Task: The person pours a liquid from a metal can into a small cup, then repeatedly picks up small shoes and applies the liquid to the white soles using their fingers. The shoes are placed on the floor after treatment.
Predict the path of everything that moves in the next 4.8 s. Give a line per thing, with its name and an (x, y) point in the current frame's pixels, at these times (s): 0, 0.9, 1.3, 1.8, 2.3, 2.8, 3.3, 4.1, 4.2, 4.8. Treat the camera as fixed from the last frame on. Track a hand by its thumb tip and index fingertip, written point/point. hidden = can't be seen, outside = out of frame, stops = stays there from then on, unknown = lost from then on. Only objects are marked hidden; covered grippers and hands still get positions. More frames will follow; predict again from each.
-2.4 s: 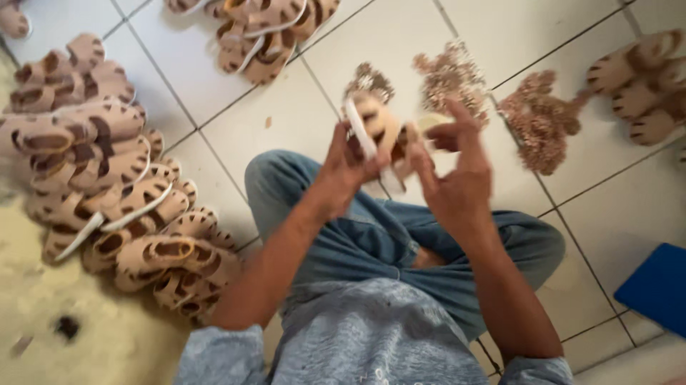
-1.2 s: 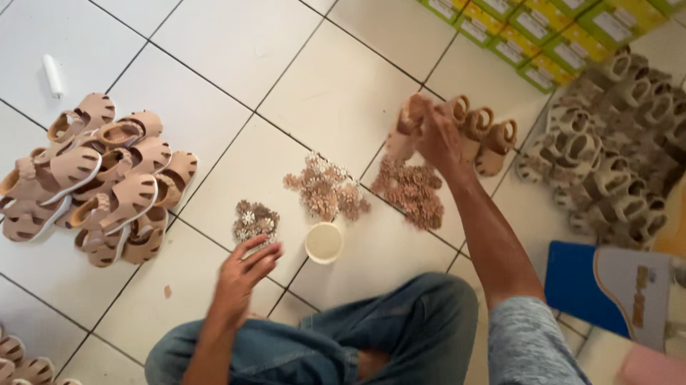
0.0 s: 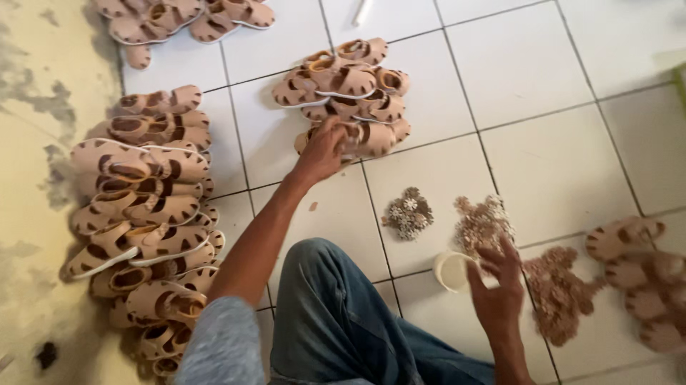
small tan sandal with white sole: (362, 138) (400, 246) (427, 264) (410, 288) (408, 295) (421, 320) (423, 326) (427, 327) (429, 324) (422, 331)
small tan sandal with white sole: (334, 139) (382, 230) stops
left hand: (346, 142)/(350, 134) (402, 272)/(375, 223) (432, 289)/(416, 261) (405, 283)/(406, 265) (407, 303)/(411, 276) (429, 331)/(438, 304) (432, 341)/(441, 315) (431, 345)/(441, 303) (429, 344)/(433, 285) (405, 285)/(426, 276)
right hand: (468, 261)/(500, 233) (410, 255)/(458, 225) (433, 285)/(490, 263) (450, 287)/(468, 271) (441, 293)/(457, 288) (469, 334)/(454, 311) (471, 340)/(451, 321) (478, 336)/(483, 315) (462, 336)/(505, 313) (466, 317)/(486, 276)

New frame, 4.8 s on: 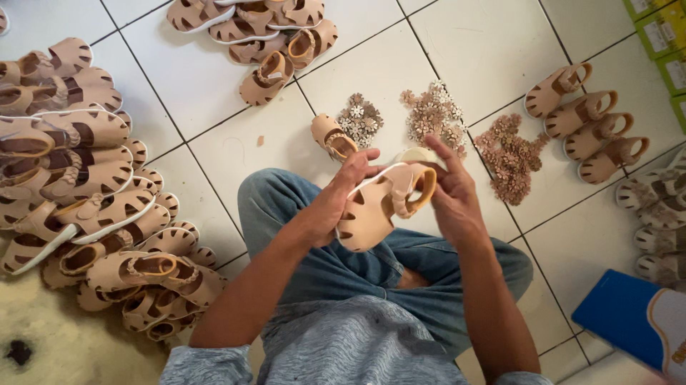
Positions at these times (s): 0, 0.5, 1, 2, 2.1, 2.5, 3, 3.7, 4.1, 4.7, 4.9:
small tan sandal with white sole: (384, 203) (372, 163) (336, 149) (354, 135) (355, 134) (354, 138) (352, 138) (349, 136) (356, 143) stops
left hand: (354, 158)/(377, 154) (367, 183)/(358, 139) (315, 136)/(343, 139) (347, 129)/(345, 124) (348, 130)/(345, 125) (348, 134)/(345, 127) (344, 133)/(342, 129) (341, 131)/(338, 128) (353, 141)/(344, 133) (353, 145)/(343, 135) (353, 160)/(342, 134)
right hand: (421, 178)/(432, 137) (415, 178)/(426, 151) (396, 179)/(411, 165) (387, 189)/(378, 159) (383, 186)/(375, 160) (376, 187)/(373, 166) (382, 211)/(375, 180) (403, 190)/(411, 183) (382, 193)/(376, 167) (379, 203)/(377, 185) (408, 184)/(420, 163)

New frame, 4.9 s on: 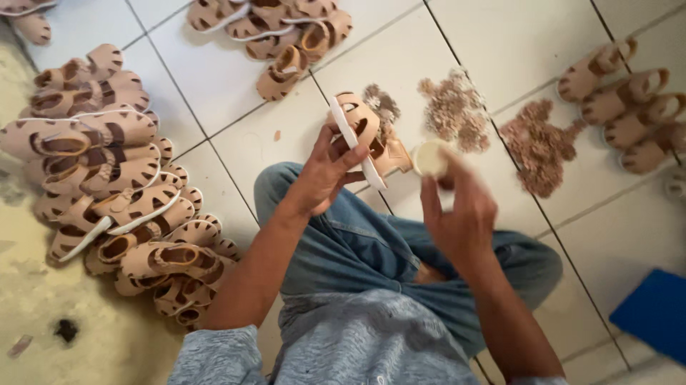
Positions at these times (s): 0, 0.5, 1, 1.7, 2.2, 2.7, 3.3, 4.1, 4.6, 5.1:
small tan sandal with white sole: (364, 137) (394, 197) (463, 148) (569, 48) stops
small tan sandal with white sole: hidden (352, 132) (352, 132) (352, 132) (353, 129) (360, 127) (392, 157) (400, 165) (413, 157) (411, 168)
left hand: (364, 152)/(355, 126) (393, 188)/(405, 164) (424, 157)/(416, 139) (320, 121)/(318, 114) (348, 137)/(352, 116) (367, 126)/(364, 119) (395, 160)/(383, 135) (402, 181)/(395, 156) (406, 183)/(409, 149) (407, 193)/(413, 156)
right hand: (422, 176)/(434, 154) (415, 202)/(413, 161) (474, 144)/(489, 121) (566, 50)/(579, 28) (511, 85)/(533, 40) (429, 144)/(456, 95) (417, 156)/(442, 118) (432, 178)/(442, 161) (431, 174)/(436, 150) (467, 185)/(458, 163)

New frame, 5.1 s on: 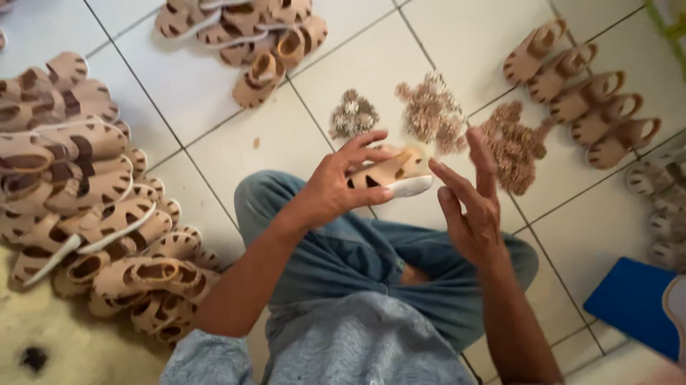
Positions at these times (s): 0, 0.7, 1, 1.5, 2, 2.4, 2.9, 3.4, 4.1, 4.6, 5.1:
small tan sandal with white sole: (390, 173) (387, 191) (389, 192) (356, 189) (368, 194) (374, 201) (374, 200) (384, 186) (388, 187) (380, 169) (366, 163)
left hand: (387, 198)/(391, 161) (389, 218)/(403, 175) (383, 219)/(400, 177) (352, 213)/(362, 173) (365, 219)/(379, 177) (370, 228)/(388, 186) (371, 230)/(384, 190) (382, 210)/(378, 187) (342, 169)/(373, 169) (359, 145)/(363, 139) (342, 131)/(352, 122)
right hand: (445, 187)/(434, 166) (439, 187)/(412, 175) (445, 176)/(428, 157) (391, 179)/(408, 158) (437, 210)/(412, 177) (413, 233)/(394, 187) (418, 203)/(415, 170) (410, 195)/(438, 148) (427, 195)/(446, 168) (408, 191)/(446, 155) (397, 184)/(406, 157)

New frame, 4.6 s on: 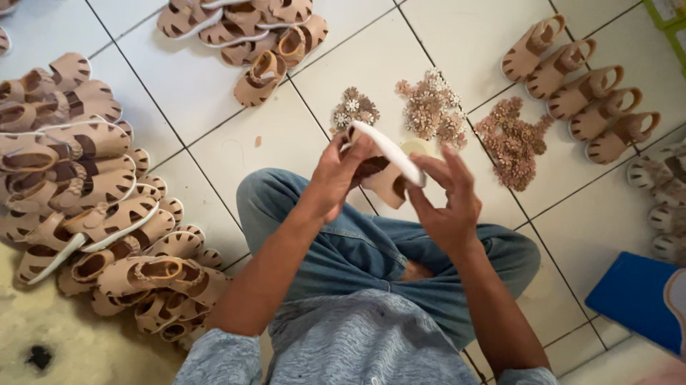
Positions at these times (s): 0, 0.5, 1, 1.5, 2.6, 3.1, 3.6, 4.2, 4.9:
small tan sandal with white sole: (383, 163) (370, 156) (354, 143) (356, 158) (363, 158) (353, 150) (354, 148) (366, 155) (376, 162)
left hand: (363, 139)/(366, 133) (345, 125)/(355, 116) (334, 112)/(339, 113) (339, 129)/(344, 125) (345, 132)/(349, 130) (330, 123)/(339, 121) (334, 123)/(341, 121) (352, 131)/(352, 129) (345, 138)/(350, 137)
right hand: (412, 183)/(449, 147) (399, 179)/(408, 153) (405, 184)/(415, 175) (394, 209)/(381, 187) (389, 204)/(381, 189) (403, 180)/(411, 170) (406, 185)/(411, 180) (397, 197)/(387, 186) (390, 194)/(398, 174)

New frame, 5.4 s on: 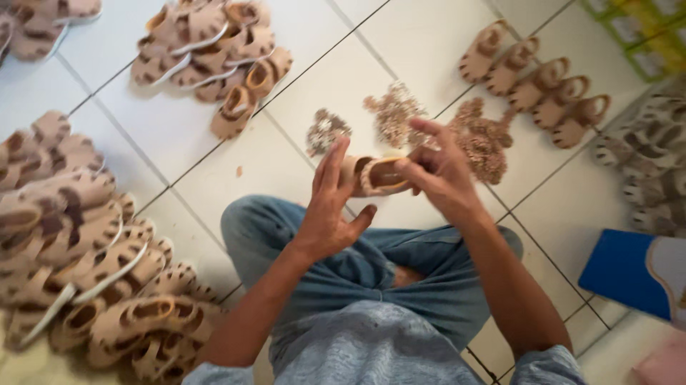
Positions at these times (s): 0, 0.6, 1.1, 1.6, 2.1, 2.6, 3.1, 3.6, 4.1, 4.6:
small tan sandal with white sole: (377, 175) (391, 158) (429, 40) (434, 31) (438, 35) hidden hidden hidden hidden hidden
small tan sandal with white sole: (193, 26) (193, 26) (193, 26) (193, 26) (193, 26) (201, 69) (291, 187) (346, 186) (348, 185) (368, 189)
left hand: (372, 212)/(369, 172) (383, 185)/(376, 153) (435, 67)/(410, 54) (359, 89)/(350, 72) (186, 21)/outside (175, 64)/(177, 37) (271, 167)/(279, 160) (357, 217)/(350, 186) (354, 208)/(353, 179) (370, 220)/(371, 188)
right hand: (401, 164)/(413, 122) (424, 135)/(441, 100) (458, 130)/(486, 105) (421, 61)/(410, 25) (408, 77)/(426, 36) (350, 106)/(362, 68) (328, 168)/(342, 112) (374, 175)/(390, 131) (378, 183)/(390, 160) (406, 174)/(415, 146)

